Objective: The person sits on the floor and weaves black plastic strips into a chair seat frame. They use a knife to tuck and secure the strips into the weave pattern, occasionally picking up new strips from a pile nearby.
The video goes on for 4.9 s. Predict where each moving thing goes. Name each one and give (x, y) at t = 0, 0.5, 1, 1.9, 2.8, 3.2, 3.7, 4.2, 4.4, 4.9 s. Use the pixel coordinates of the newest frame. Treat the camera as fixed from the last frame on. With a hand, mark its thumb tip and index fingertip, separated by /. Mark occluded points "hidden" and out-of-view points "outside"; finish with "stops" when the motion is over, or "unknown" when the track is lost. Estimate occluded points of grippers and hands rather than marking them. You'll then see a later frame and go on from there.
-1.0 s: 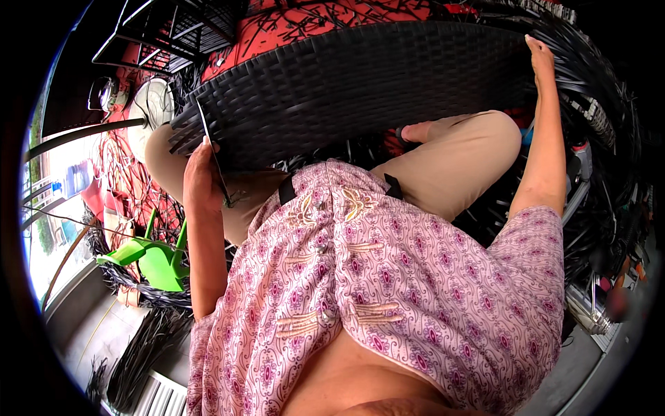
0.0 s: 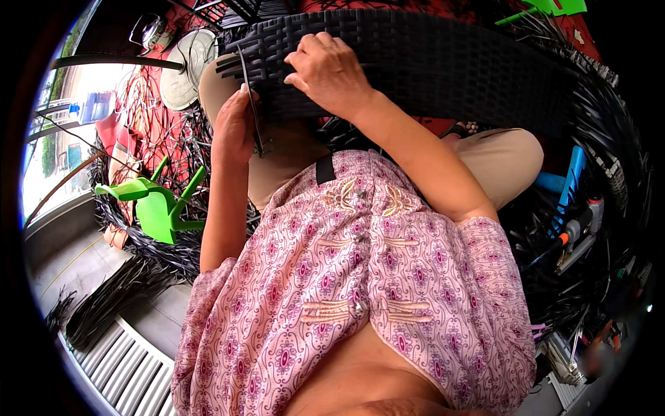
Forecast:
black woven chair seat panel: (400, 64) (416, 68) stops
metal knife with green string: (250, 99) (224, 108) (387, 77) (390, 69) (384, 73) (384, 73) (384, 73) (387, 76) (380, 75) (403, 58)
black plastic strip: hidden (390, 83) (483, 113) (471, 111) (478, 112) (453, 78) (437, 73) (453, 77) stops
left hand: (241, 86)/(252, 91) (214, 110)/(229, 104) (382, 77)/(375, 72) (389, 68)/(382, 63) (453, 145)/(471, 117) (447, 149)/(463, 127) (429, 120)/(446, 111) (412, 80)/(406, 64) (405, 73)/(402, 59) (421, 74)/(394, 62)
right hand: (292, 79)/(294, 65) (387, 92)/(381, 88) (500, 148)/(499, 146) (486, 139)/(483, 137) (489, 123)/(484, 111) (459, 82)/(462, 80) (445, 74)/(449, 71) (459, 81)/(461, 71) (459, 76)/(452, 65) (449, 75)/(447, 61)

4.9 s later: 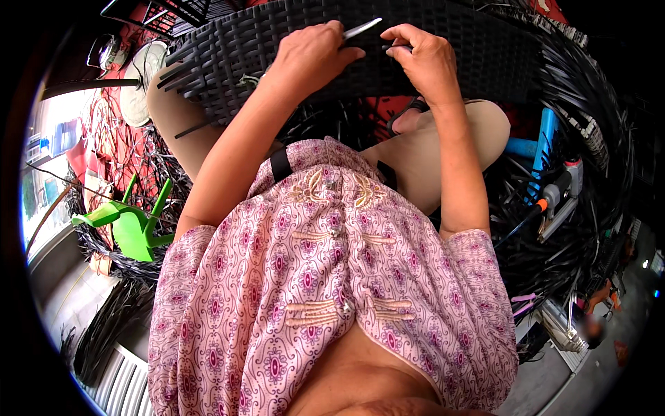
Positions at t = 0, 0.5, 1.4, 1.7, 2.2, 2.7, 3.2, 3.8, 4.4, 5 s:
metal knife with green string: (338, 38) (309, 42) (276, 66) (280, 72) (287, 63) (298, 61) (301, 64) (288, 59) (215, 89) (221, 103)
black plastic strip: (397, 47) (413, 51) (383, 79) (388, 82) (386, 82) (377, 72) (365, 53) (358, 56) (358, 56) hidden
left hand: (360, 52)/(331, 44) (324, 55)/(304, 59) (270, 70)/(274, 66) (310, 63)/(306, 55) (313, 57)/(310, 49) (336, 55)/(330, 48) (341, 59)/(334, 50) (345, 55)/(326, 43) (245, 72)/(225, 76) (232, 102)/(219, 102)
right hand: (391, 48)/(388, 35) (427, 60)/(418, 41) (381, 101)/(376, 95) (398, 102)/(391, 98) (397, 100)/(387, 95) (386, 89)/(383, 86) (373, 58)/(382, 62) (361, 56)/(368, 53) (357, 65)/(350, 28) (297, 88)/(305, 86)

